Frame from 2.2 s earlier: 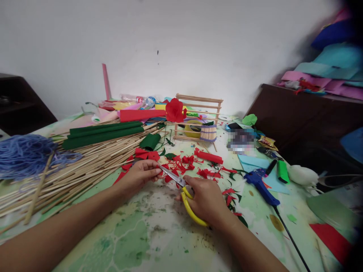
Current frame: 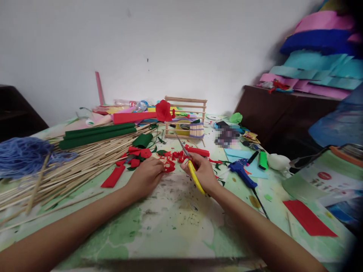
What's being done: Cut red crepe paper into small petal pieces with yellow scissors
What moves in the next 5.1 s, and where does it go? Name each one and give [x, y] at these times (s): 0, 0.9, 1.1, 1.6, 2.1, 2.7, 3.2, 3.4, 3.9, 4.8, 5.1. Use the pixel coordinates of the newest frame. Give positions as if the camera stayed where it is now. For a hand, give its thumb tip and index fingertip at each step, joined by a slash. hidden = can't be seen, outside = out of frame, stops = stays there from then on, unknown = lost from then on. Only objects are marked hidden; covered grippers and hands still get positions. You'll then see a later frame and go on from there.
yellow-handled scissors: [189, 161] [210, 158] [206, 159] [207, 162] [213, 157] [202, 166] [197, 164] [196, 167] [192, 171] [200, 165] [208, 158]
red crepe paper scrap: [166, 163] [188, 165] [188, 165] [194, 173] [195, 166] [188, 177] [176, 159] [170, 151] [172, 153] [179, 160] [176, 157]
left hand: [164, 172]/[166, 175] [187, 168]/[183, 167] [188, 168]/[186, 167] [192, 177]/[192, 162] [179, 160]/[179, 157] [193, 180]/[193, 175] [180, 159]/[179, 161] [173, 151]/[172, 150] [177, 155]/[177, 154] [182, 164]/[180, 164] [177, 159]/[175, 158]
right hand: [181, 166]/[183, 158] [199, 158]/[204, 153] [195, 161]/[199, 154] [194, 165]/[199, 161] [201, 159]/[207, 153] [189, 171]/[194, 163] [193, 169]/[195, 157] [193, 174]/[194, 159] [191, 177]/[191, 163] [195, 169]/[196, 158] [201, 159]/[200, 156]

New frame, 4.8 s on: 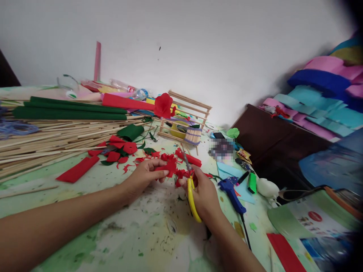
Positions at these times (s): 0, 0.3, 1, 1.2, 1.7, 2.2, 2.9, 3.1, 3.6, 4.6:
yellow-handled scissors: [189, 177] [202, 171] [194, 181] [201, 178] [196, 177] [198, 180] [192, 187] [195, 184] [206, 169] [201, 176]
red crepe paper scrap: [167, 165] [164, 162] [168, 182] [167, 179] [168, 163] [182, 177] [176, 190] [178, 188] [167, 170] [180, 184]
left hand: [170, 171]/[168, 171] [165, 165]/[163, 162] [173, 187]/[171, 189] [173, 185]/[169, 185] [168, 163]/[164, 163] [175, 179]/[176, 173] [182, 199]/[187, 190] [179, 193]/[177, 193] [172, 173]/[169, 170] [166, 160]/[170, 164]
right hand: [183, 180]/[187, 168] [193, 171]/[193, 167] [183, 183]/[184, 173] [188, 177]/[191, 171] [188, 179]/[187, 174] [187, 185]/[186, 173] [183, 192]/[180, 175] [185, 188]/[184, 174] [194, 169]/[198, 166] [186, 184]/[187, 170]

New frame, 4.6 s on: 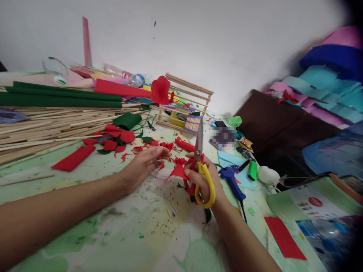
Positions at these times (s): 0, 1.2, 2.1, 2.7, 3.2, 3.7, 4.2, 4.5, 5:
yellow-handled scissors: [200, 163] [180, 169] [189, 170] [193, 169] stops
red crepe paper scrap: [179, 172] [153, 146] [158, 147] [160, 148] stops
dark smartphone: [223, 138] [223, 138] [223, 138] [225, 134] [229, 133] [224, 132] [226, 131] stops
left hand: [164, 148]/[168, 152] [157, 144]/[156, 141] [162, 145]/[160, 145] [165, 150]/[161, 147] [165, 149]/[161, 147] [165, 151]/[163, 148] stops
right hand: [185, 171]/[186, 157] [179, 174]/[183, 164] [192, 158]/[193, 157] [210, 134]/[235, 139] [223, 136]/[230, 137] [223, 136]/[228, 136] [225, 137]/[230, 137] [225, 138]/[230, 139] [221, 132]/[230, 132]

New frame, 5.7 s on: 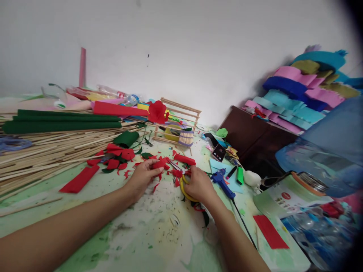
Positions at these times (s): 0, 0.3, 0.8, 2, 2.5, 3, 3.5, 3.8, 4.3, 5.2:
yellow-handled scissors: [184, 178] [190, 168] [191, 168] [180, 184] [178, 186] [178, 186] [179, 185] [179, 185] [180, 183] [201, 173]
red crepe paper scrap: [161, 164] [159, 162] [159, 161] [157, 159] [159, 160] [157, 159] [160, 163] [159, 163] [161, 164] [177, 186]
left hand: [166, 168]/[162, 162] [164, 166]/[160, 160] [161, 163]/[160, 160] [161, 158]/[160, 157] [164, 162]/[159, 157] [164, 160]/[157, 149] [168, 166]/[160, 149] [168, 167]/[161, 150] [168, 166]/[163, 158] [178, 187]/[175, 180]
right hand: [187, 181]/[189, 174] [191, 175]/[196, 166] [188, 175]/[188, 168] [176, 193]/[181, 189] [173, 195]/[178, 192] [171, 195]/[178, 191] [173, 195]/[179, 193] [173, 195]/[180, 193] [175, 191]/[183, 191] [189, 178]/[191, 173]

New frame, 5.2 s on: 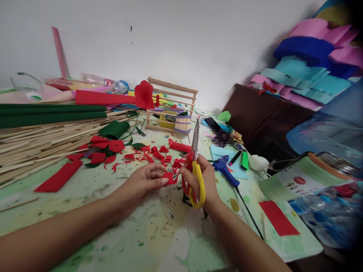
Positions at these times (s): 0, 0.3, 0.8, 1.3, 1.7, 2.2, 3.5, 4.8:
yellow-handled scissors: [195, 162] [197, 161] [179, 174] [178, 174] [177, 174] [178, 174] [189, 165] [174, 176]
red crepe paper scrap: [170, 178] [168, 179] [150, 152] [149, 148] [149, 153] [150, 154] [168, 173] [149, 154]
left hand: [170, 179]/[167, 171] [171, 182]/[172, 175] [153, 155]/[151, 149] [150, 148]/[148, 149] [156, 155]/[155, 153] [155, 156]/[153, 153] [156, 160]/[162, 163] [155, 155]/[154, 154]
right hand: [182, 169]/[185, 163] [182, 164]/[188, 160] [171, 183]/[177, 177] [171, 181]/[179, 180] [170, 181]/[178, 180] [172, 181]/[181, 181] [176, 176]/[180, 166] [167, 185]/[177, 182]

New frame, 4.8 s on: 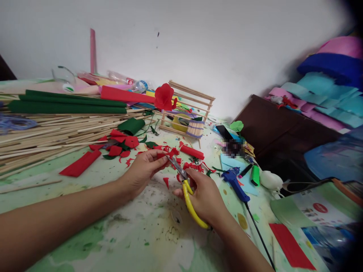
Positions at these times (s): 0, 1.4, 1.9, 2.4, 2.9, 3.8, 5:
left hand: [171, 157]/[169, 155] [170, 157]/[165, 148] [168, 159]/[166, 147] [168, 154]/[165, 151] [168, 153]/[166, 152] [169, 158]/[168, 156] [166, 159]/[167, 157]

